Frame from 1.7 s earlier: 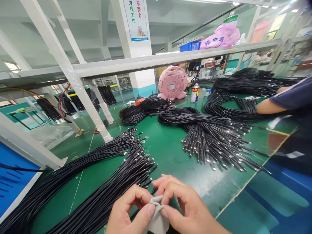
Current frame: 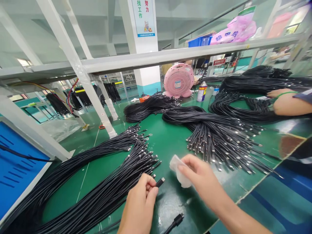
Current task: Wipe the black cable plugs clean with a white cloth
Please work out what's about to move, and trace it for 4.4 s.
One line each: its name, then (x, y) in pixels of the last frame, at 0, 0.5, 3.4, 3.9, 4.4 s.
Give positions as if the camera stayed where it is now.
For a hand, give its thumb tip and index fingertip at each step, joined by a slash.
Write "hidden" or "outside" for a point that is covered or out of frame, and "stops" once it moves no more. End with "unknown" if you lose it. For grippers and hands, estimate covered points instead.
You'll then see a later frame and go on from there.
white cloth: (180, 171) (164, 185) (158, 197) (171, 188) (172, 189)
black cable with plug: (160, 183) (154, 180) (153, 181) (165, 208) outside
right hand: (176, 164)/(180, 170) (164, 179)/(169, 185) (157, 180)/(156, 190) (169, 173)/(167, 180) (170, 176)/(168, 181)

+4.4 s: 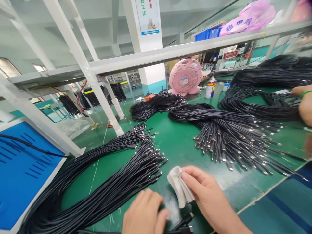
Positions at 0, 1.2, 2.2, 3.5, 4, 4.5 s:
white cloth: (180, 186) (169, 180) (154, 184) (152, 199) (151, 199) (149, 196)
black cable with plug: hidden (155, 196) (149, 195) (143, 192) (140, 187) (141, 190)
right hand: (178, 173)/(175, 178) (168, 164)/(169, 176) (154, 184)/(153, 189) (148, 184)/(148, 190) (146, 182)/(146, 191) (144, 182)/(145, 190)

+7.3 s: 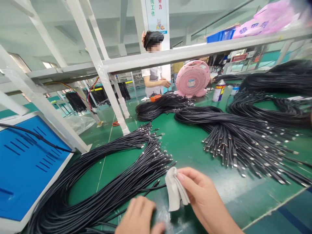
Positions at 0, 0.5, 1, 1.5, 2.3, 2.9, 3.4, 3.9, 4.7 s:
white cloth: (175, 189) (174, 192) (173, 183) (164, 201) (164, 216) (159, 217) (156, 209) (156, 209) (149, 210)
black cable with plug: hidden hidden (148, 177) (154, 194) (156, 209) (150, 208) (147, 199) (144, 199) (141, 203)
right hand: (176, 174)/(174, 179) (171, 178)/(171, 184) (171, 175)/(171, 182) (158, 184)/(158, 192) (157, 199)/(159, 208) (153, 198)/(152, 207) (152, 192)/(153, 201) (150, 192)/(151, 204) (147, 193)/(145, 201)

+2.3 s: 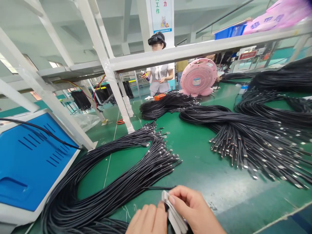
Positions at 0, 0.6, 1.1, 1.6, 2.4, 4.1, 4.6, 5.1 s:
white cloth: (174, 213) (169, 214) (165, 206) (165, 207) (158, 206) (176, 207) (170, 200) (168, 231)
black cable with plug: (165, 206) (159, 205) (156, 196) (152, 196) (150, 200) hidden hidden hidden
right hand: (166, 196)/(167, 205) (163, 195)/(161, 204) (161, 189)/(161, 198) (159, 189)/(160, 201) (156, 190)/(154, 198) (173, 189)/(172, 197) (166, 185)/(164, 192) (162, 214)/(165, 223)

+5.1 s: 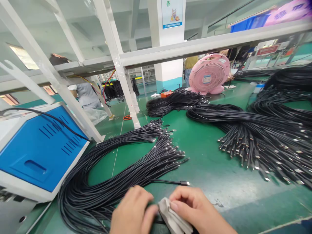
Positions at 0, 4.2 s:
white cloth: (174, 218) (190, 185)
right hand: (168, 202)/(171, 211) (189, 169)/(185, 179)

